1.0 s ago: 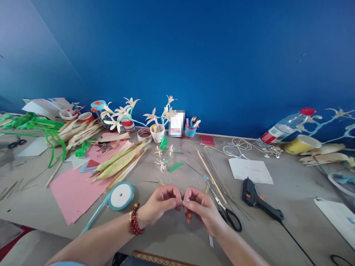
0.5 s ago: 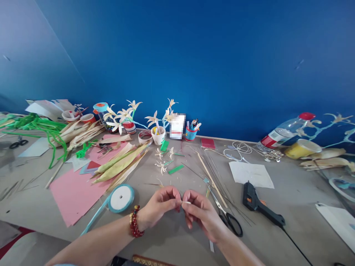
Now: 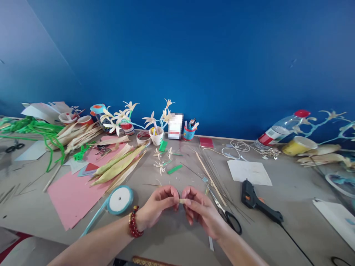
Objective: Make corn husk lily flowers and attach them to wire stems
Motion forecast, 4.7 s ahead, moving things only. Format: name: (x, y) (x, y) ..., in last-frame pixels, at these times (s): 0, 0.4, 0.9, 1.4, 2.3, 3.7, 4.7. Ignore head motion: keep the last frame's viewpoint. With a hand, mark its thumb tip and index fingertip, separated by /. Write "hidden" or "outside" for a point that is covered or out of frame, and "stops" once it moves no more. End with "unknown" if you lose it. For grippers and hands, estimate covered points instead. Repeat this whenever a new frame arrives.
small corn husk petal: (182, 201) (183, 199) (183, 202) (184, 200) (186, 197) (182, 210) (185, 207)
left hand: (179, 198)/(176, 202) (178, 197)/(175, 201) (178, 199)/(175, 201) (179, 199)/(176, 203) (177, 196)/(177, 203) (178, 208)/(180, 212) (177, 204)/(175, 207)
right hand: (185, 198)/(187, 200) (190, 192)/(192, 196) (186, 199)/(190, 204) (191, 191)/(197, 197) (188, 196)/(192, 199) (185, 210)/(189, 212) (195, 196)/(197, 203)

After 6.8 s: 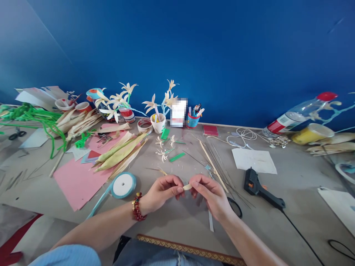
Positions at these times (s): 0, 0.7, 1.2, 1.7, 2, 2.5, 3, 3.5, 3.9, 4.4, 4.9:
small corn husk petal: (187, 187) (188, 170) (187, 162) (181, 156) (174, 152) hidden hidden hidden hidden hidden hidden
long corn husk strip: (164, 172) (164, 172) (164, 172) (164, 172) (164, 172) (164, 172) (164, 172) (166, 181) (190, 191) (201, 185) (188, 222)
left hand: (183, 188)/(181, 191) (184, 198)/(184, 201) (185, 207)/(186, 208) (186, 208)/(187, 210) (187, 209)/(186, 211) (189, 239)/(193, 236) (161, 170)/(162, 172) (163, 191)/(160, 196) (182, 211)/(177, 211) (180, 210)/(180, 197) (189, 201)/(189, 205)
right hand: (193, 182)/(193, 191) (193, 171)/(193, 173) (192, 162)/(191, 164) (184, 155)/(184, 157) (179, 150)/(177, 151) (160, 252)/(147, 210) (201, 191)/(200, 189) (197, 200)/(191, 197) (193, 198)/(198, 201) (202, 192)/(205, 201) (194, 203)/(190, 201)

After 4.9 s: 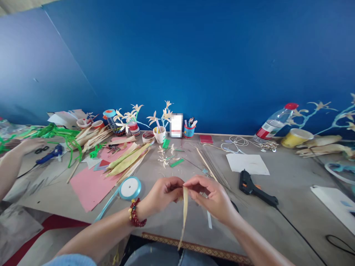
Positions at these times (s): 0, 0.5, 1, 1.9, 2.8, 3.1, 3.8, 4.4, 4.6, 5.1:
long corn husk strip: (185, 211) (191, 178) (185, 187) (181, 191) (181, 176) (183, 181) (177, 170) (183, 183) (184, 181) (187, 174)
black-handled scissors: (234, 206) (234, 206) (234, 206) (236, 204) (193, 174) (193, 176) (211, 167) (198, 172) (198, 172) (202, 177)
left hand: (185, 191)/(185, 195) (188, 192)/(183, 195) (184, 184)/(181, 188) (179, 179)/(175, 183) (181, 182)/(177, 185) (181, 187)/(178, 188) (173, 174)/(172, 176) (176, 178)/(176, 185) (179, 182)/(178, 186) (179, 185)/(177, 191)
right hand: (188, 190)/(185, 189) (190, 172)/(195, 181) (209, 170)/(208, 176) (237, 208)/(237, 208) (180, 178)/(185, 174) (179, 181)/(183, 177) (199, 167)/(200, 167) (185, 174)/(190, 174) (185, 174)/(190, 174) (184, 177)/(191, 174)

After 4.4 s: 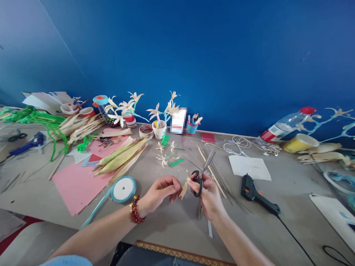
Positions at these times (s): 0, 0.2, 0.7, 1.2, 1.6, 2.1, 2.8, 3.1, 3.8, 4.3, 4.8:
long corn husk strip: (185, 188) (186, 186) (191, 179) (188, 186) (184, 194) (188, 189) (174, 172) (176, 176) (178, 176) (180, 176) (183, 177)
black-handled scissors: (201, 176) (201, 177) (206, 183) (204, 183) (206, 187) (209, 193) (193, 204) (185, 202) (186, 202) (187, 203) (187, 207)
left hand: (179, 185)/(178, 192) (183, 192)/(181, 194) (182, 194)/(179, 200) (183, 195)/(181, 195) (180, 193)/(182, 199) (181, 199)/(180, 205) (172, 178)/(171, 182) (175, 182)/(172, 188) (177, 185)/(174, 190) (178, 186)/(175, 192) (181, 189)/(177, 195)
right hand: (189, 181)/(194, 180) (189, 180)/(193, 180) (189, 186)/(196, 181) (189, 184)/(195, 182) (188, 187)/(196, 184) (191, 191)/(199, 188) (189, 215)/(199, 217) (183, 213)/(191, 216) (182, 210)/(190, 216) (184, 211)/(190, 220) (184, 215)/(189, 226)

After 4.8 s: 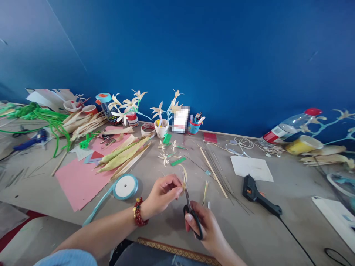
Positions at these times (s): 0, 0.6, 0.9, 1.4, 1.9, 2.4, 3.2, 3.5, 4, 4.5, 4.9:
long corn husk strip: (185, 176) (187, 177) (189, 177) (196, 187) (196, 188) (193, 190) (178, 180) (178, 179) (179, 180) (179, 182) (176, 178)
black-handled scissors: (189, 206) (191, 208) (191, 208) (193, 205) (196, 206) (197, 207) (190, 207) (190, 207) (191, 209) (197, 202) (188, 198)
left hand: (183, 188)/(179, 194) (183, 189)/(181, 194) (182, 188)/(180, 191) (182, 190)/(179, 191) (180, 189)/(178, 189) (180, 183)/(180, 179) (178, 183)/(175, 186) (178, 183)/(175, 186) (179, 185)/(176, 188) (179, 185)/(177, 191) (177, 182)/(174, 191)
right hand: (186, 213)/(191, 225) (188, 214)/(193, 227) (188, 215)/(193, 225) (191, 216)/(194, 220) (192, 215)/(205, 219) (191, 215)/(206, 218) (187, 215)/(196, 222) (188, 214)/(195, 222) (188, 215)/(197, 224) (195, 208)/(196, 213) (186, 206)/(191, 209)

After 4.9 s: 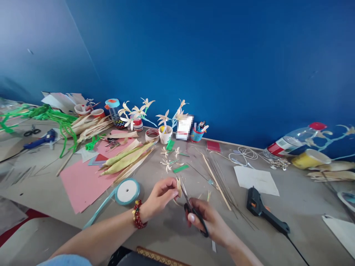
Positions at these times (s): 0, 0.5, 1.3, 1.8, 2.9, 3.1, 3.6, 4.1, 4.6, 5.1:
right hand: (188, 215)/(193, 219) (188, 216)/(195, 221) (187, 218)/(186, 223) (186, 217)/(187, 224) (185, 215)/(189, 226) (185, 216)/(190, 225) (186, 217)/(190, 225) (187, 217)/(192, 224) (188, 218)/(193, 223) (190, 217)/(195, 223)

